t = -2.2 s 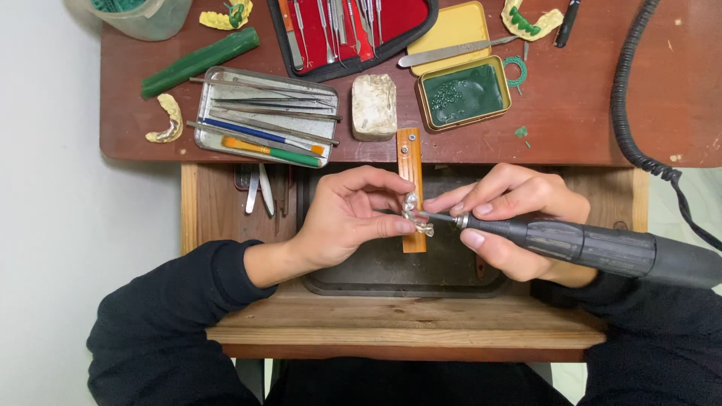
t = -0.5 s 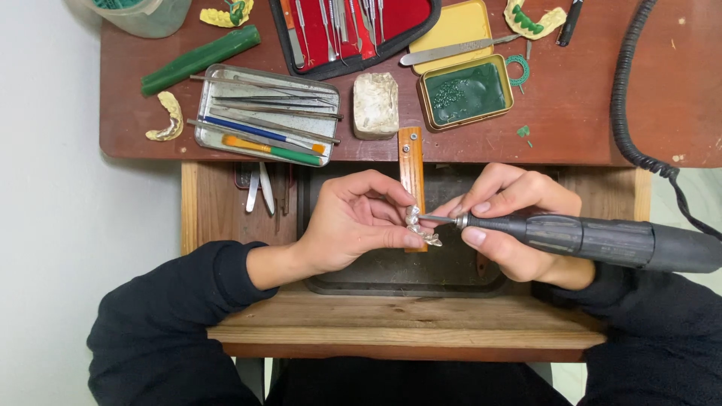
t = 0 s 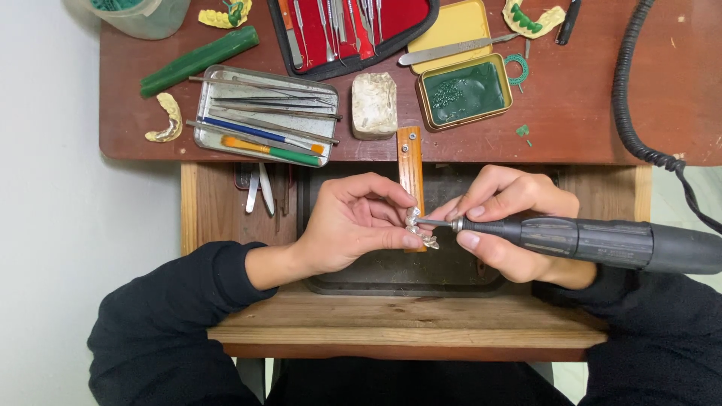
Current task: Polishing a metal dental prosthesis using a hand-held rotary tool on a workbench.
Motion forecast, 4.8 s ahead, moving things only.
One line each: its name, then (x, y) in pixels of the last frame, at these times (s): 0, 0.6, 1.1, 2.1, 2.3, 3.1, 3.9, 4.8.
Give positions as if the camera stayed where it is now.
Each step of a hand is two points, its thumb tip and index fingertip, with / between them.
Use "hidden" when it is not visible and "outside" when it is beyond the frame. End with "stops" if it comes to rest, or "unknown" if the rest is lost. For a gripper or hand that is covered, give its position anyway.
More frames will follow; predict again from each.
black corded rotary tool: (587, 240) (590, 241) (588, 244) (585, 244) (584, 245) (574, 262) (576, 258) (577, 256)
right hand: (467, 238)/(484, 216) (471, 238)/(492, 214) (470, 240)/(484, 223) (463, 241)/(476, 225) (462, 243)/(476, 229) (449, 242)/(469, 230) (454, 242)/(471, 232) (456, 238)/(471, 227)

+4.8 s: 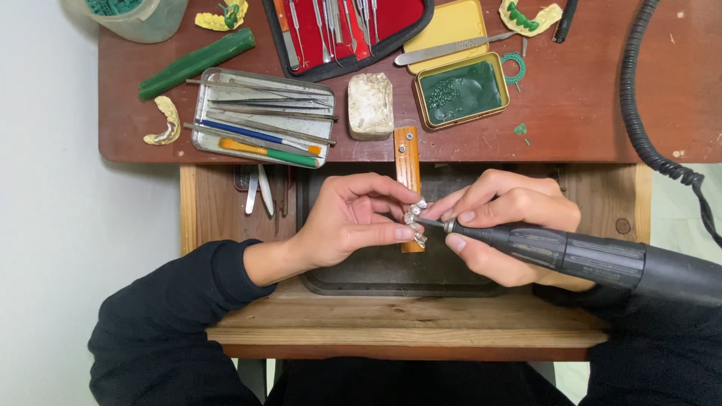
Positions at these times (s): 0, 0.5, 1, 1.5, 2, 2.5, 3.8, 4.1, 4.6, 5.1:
black corded rotary tool: (579, 255) (582, 255) (584, 257) (589, 223) (585, 230) (588, 232) (592, 228) (592, 211) stops
right hand: (456, 237)/(471, 227) (457, 237)/(475, 228) (459, 239)/(476, 232) (466, 227)/(484, 209) (461, 231)/(473, 216) (465, 231)/(479, 216) (469, 231)/(486, 214) (473, 222)/(487, 206) (465, 229)/(482, 209) (470, 224)/(487, 205)

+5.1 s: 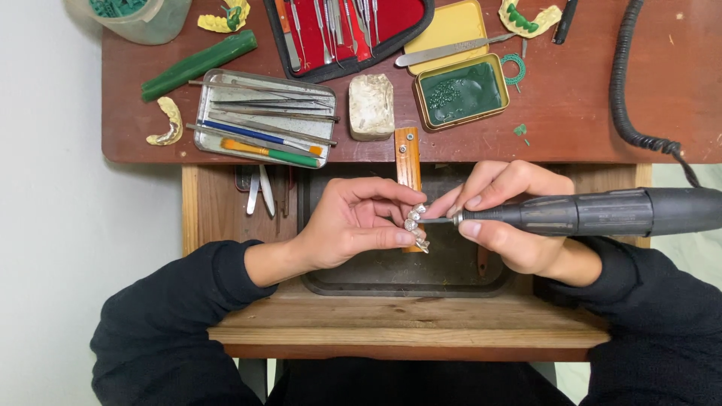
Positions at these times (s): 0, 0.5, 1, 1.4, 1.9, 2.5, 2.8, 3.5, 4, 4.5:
black corded rotary tool: (584, 214) (580, 216) (585, 200) (581, 196) stops

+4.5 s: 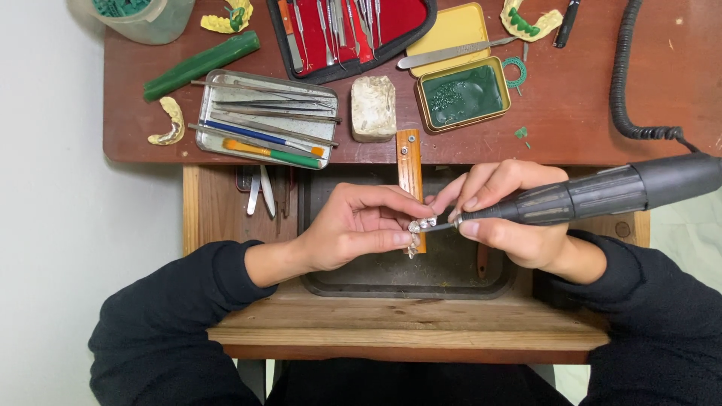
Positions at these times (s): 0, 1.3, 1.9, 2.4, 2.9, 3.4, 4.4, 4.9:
black corded rotary tool: (580, 197) (573, 249) (572, 257) (574, 258) (575, 257) (576, 258) (582, 265) (582, 264)
left hand: (403, 245)/(423, 215) (405, 249)/(400, 219) (407, 246)/(403, 223) (407, 250)/(400, 224) (406, 251)/(396, 224) (406, 251)/(396, 221) (405, 241)/(405, 221) (411, 260)/(406, 237)
right hand: (465, 230)/(479, 212) (455, 250)/(469, 232) (454, 250)/(470, 237) (458, 252)/(476, 240) (458, 253)/(477, 239) (461, 253)/(478, 238) (467, 255)/(481, 235) (467, 257)/(479, 235)

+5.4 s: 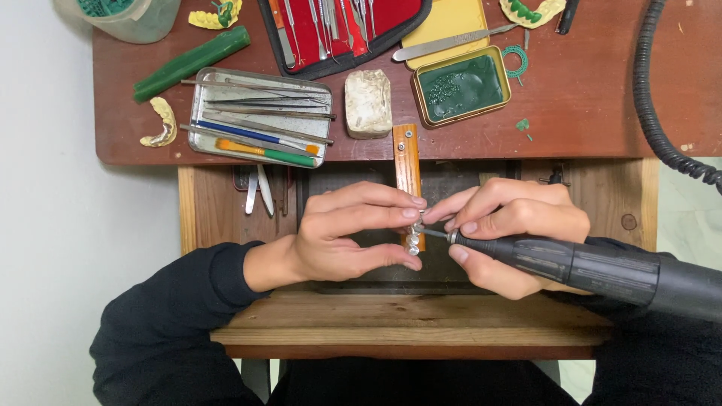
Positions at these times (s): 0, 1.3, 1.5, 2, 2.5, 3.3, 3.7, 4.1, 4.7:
black corded rotary tool: (582, 265) (584, 255) (585, 252) (582, 250) (581, 250) (586, 236) (591, 234) (580, 263) (578, 256)
left hand: (414, 263)/(414, 215) (416, 259)/(414, 208) (418, 260)/(416, 210) (419, 257)/(414, 210) (415, 259)/(413, 205) (419, 261)/(412, 209) (419, 258)/(407, 216) (421, 253)/(404, 236) (422, 248)/(406, 238)
right hand: (459, 247)/(478, 239) (459, 242)/(477, 233) (462, 242)/(480, 232) (459, 241)/(482, 233) (456, 242)/(477, 233) (462, 237)/(477, 229) (470, 236)/(484, 221) (457, 248)/(477, 238) (451, 245)/(470, 236)

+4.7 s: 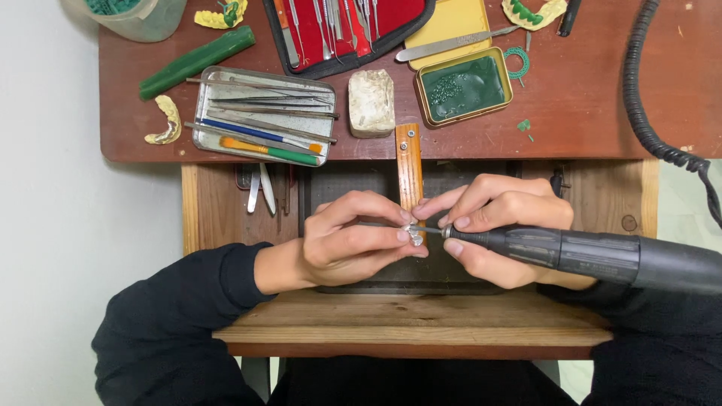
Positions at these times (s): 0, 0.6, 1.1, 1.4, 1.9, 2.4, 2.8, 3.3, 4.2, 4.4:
black corded rotary tool: (575, 253) (590, 223) (577, 250) (577, 242) (577, 241) (577, 241) (584, 230) (580, 237) (576, 240) (573, 254)
left hand: (421, 246)/(405, 236) (410, 256)/(411, 206) (411, 250)/(419, 205) (413, 250)/(421, 208) (414, 252)/(420, 209) (414, 251)/(420, 207) (414, 255)/(420, 208) (412, 255)/(417, 202) stops
right hand: (451, 242)/(469, 234) (472, 234)/(484, 216) (452, 242)/(476, 233) (455, 237)/(478, 231) (455, 237)/(475, 230) (453, 238)/(475, 232) (465, 233)/(479, 224) (458, 239)/(479, 230) (454, 234)/(474, 227) (451, 241)/(473, 235)

